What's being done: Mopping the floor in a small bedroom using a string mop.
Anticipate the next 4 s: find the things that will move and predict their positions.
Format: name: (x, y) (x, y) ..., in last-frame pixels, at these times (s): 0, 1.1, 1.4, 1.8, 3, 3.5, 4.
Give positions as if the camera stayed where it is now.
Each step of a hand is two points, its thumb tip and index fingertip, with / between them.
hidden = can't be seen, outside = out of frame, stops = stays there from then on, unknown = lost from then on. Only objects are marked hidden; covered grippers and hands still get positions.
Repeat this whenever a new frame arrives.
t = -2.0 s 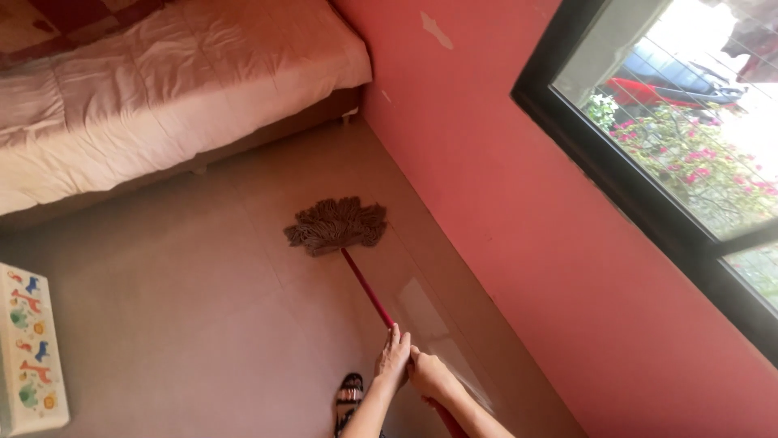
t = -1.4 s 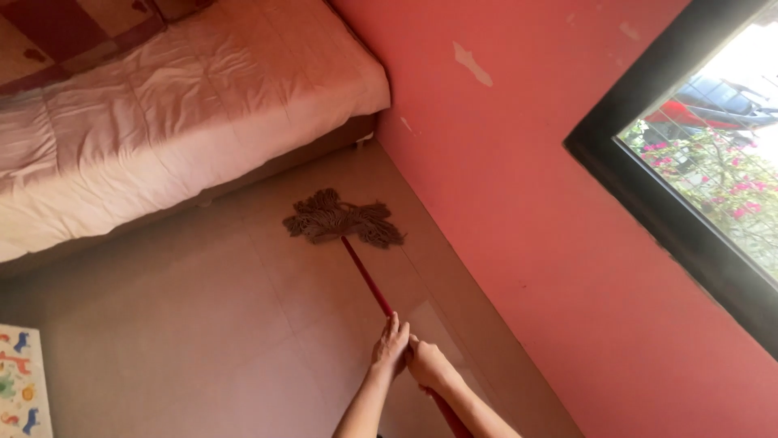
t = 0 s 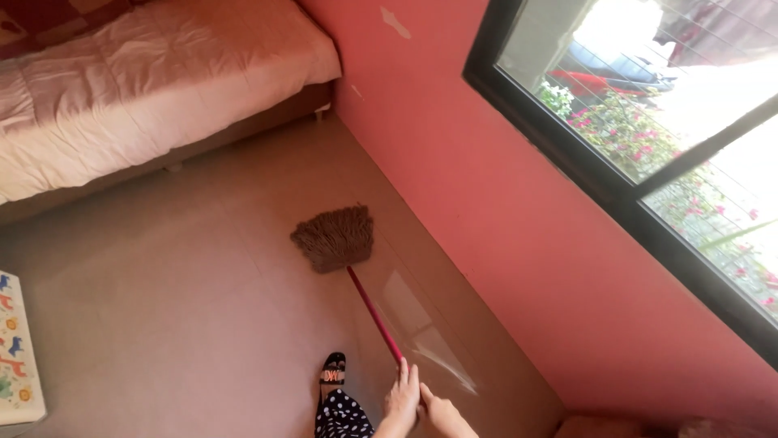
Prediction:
string mop with red handle: (365, 297) (340, 187) (328, 151) (320, 119) (315, 303) (240, 288) (193, 249)
left hand: (414, 382)/(413, 363) (376, 259)/(379, 239) (363, 217)/(366, 202) (349, 185)/(354, 162) (360, 380)/(360, 354) (293, 362)/(295, 337) (237, 323)/(248, 305)
right hand: (418, 406)/(414, 385) (376, 242)/(374, 246) (361, 195)/(359, 199) (338, 150)/(343, 152) (363, 400)/(359, 371) (289, 379)/(284, 358) (221, 338)/(224, 336)

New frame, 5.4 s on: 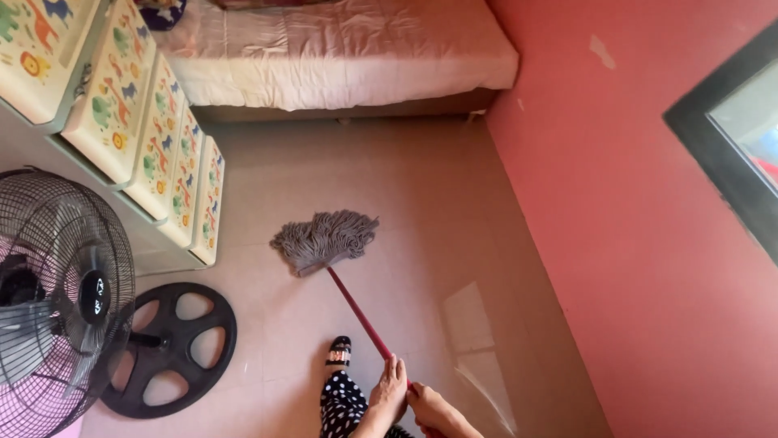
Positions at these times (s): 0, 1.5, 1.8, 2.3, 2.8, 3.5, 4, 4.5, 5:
string mop with red handle: (348, 296) (267, 117) (270, 145) (286, 241) (293, 261) (247, 144) (229, 94) (254, 131) (310, 202)
left hand: (398, 382)/(400, 357) (294, 170)/(297, 160) (305, 206)/(306, 193) (334, 316)/(336, 301) (317, 334)/(309, 310) (285, 211)/(285, 196) (253, 154)/(258, 139) (283, 200)/(284, 186) (302, 289)/(306, 273)
right hand: (410, 388)/(410, 399) (293, 160)/(293, 171) (305, 197)/(304, 207) (339, 324)/(341, 331) (344, 341)/(340, 344) (274, 188)/(271, 193) (241, 128)/(247, 135) (274, 180)/(274, 183) (333, 277)/(336, 272)

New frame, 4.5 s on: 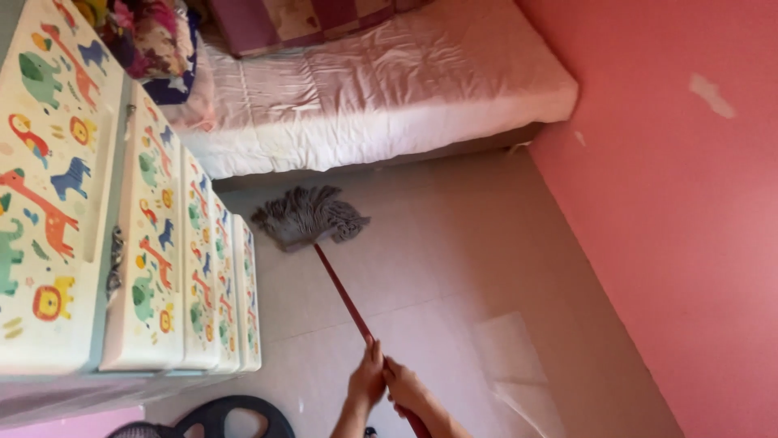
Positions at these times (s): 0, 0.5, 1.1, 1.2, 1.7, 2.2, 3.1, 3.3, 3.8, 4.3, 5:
string mop with red handle: (333, 276) (435, 391) outside outside (452, 308) (450, 269) outside outside outside (573, 305) (608, 351)
left hand: (381, 364)/(376, 338) outside outside outside (484, 402)/(483, 380) (479, 356)/(476, 330) outside outside outside (593, 394)/(596, 372) outside/(632, 417)
right hand: (386, 368)/(379, 361) outside outside outside (504, 412)/(496, 397) (498, 357)/(493, 345) outside outside outside (642, 403)/(624, 400) outside

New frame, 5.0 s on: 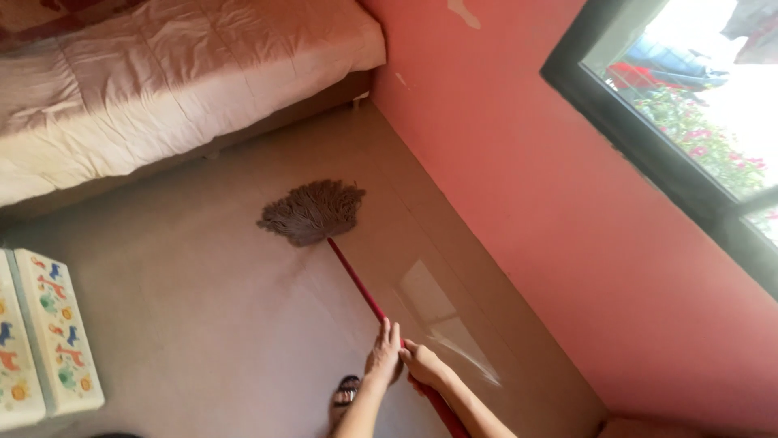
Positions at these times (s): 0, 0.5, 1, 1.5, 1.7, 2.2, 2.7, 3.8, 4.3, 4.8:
string mop with red handle: (348, 268) (453, 382) (474, 371) (450, 256) (436, 209) (424, 164) (432, 205) (519, 339) (479, 264) (438, 164)
left hand: (397, 343)/(396, 320) outside outside (484, 339)/(484, 316) (467, 285)/(467, 266) (450, 233)/(453, 213) (474, 288)/(479, 266) (560, 437)/(559, 421) (514, 349)/(511, 347) (467, 232)/(466, 229)
right hand: (403, 350)/(397, 349) outside outside (504, 336)/(494, 339) (480, 277)/(472, 278) (456, 219)/(454, 224) (491, 291)/(478, 278) outside (539, 355)/(520, 347) (477, 220)/(466, 218)

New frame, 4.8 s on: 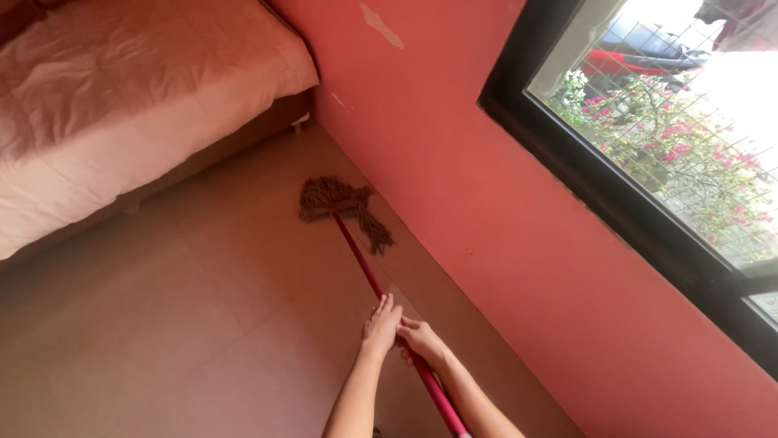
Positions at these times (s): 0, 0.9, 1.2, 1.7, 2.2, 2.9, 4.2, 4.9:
string mop with red handle: (353, 245) (433, 400) outside outside outside outside outside outside
left hand: (399, 326)/(398, 321) outside outside outside outside outside outside outside
right hand: (399, 329)/(388, 321) outside outside outside outside outside outside outside

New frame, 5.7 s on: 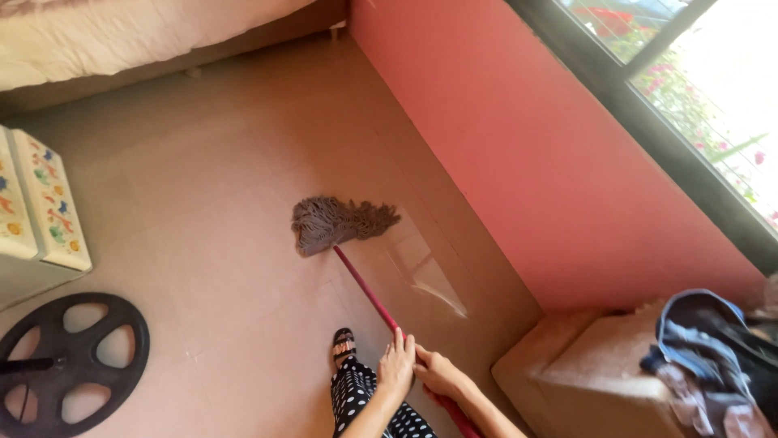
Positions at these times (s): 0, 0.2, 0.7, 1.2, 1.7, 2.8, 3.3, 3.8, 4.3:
string mop with red handle: (356, 276) (347, 244) (331, 168) (340, 199) (366, 238) (159, 148) (148, 142) (228, 193) (249, 217)
left hand: (407, 354)/(409, 335) (397, 314)/(399, 300) (377, 228)/(380, 220) (402, 251)/(399, 239) (444, 277)/(439, 264) (235, 191)/(230, 174) (218, 166)/(230, 174) (300, 221)/(309, 223) (311, 239)/(321, 240)
right hand: (418, 367)/(406, 343) (408, 319)/(396, 302) (386, 215)/(388, 218) (421, 244)/(415, 246) (467, 266)/(456, 269) (225, 180)/(230, 185) (205, 162)/(213, 174) (301, 213)/(293, 213) (317, 236)/(318, 238)

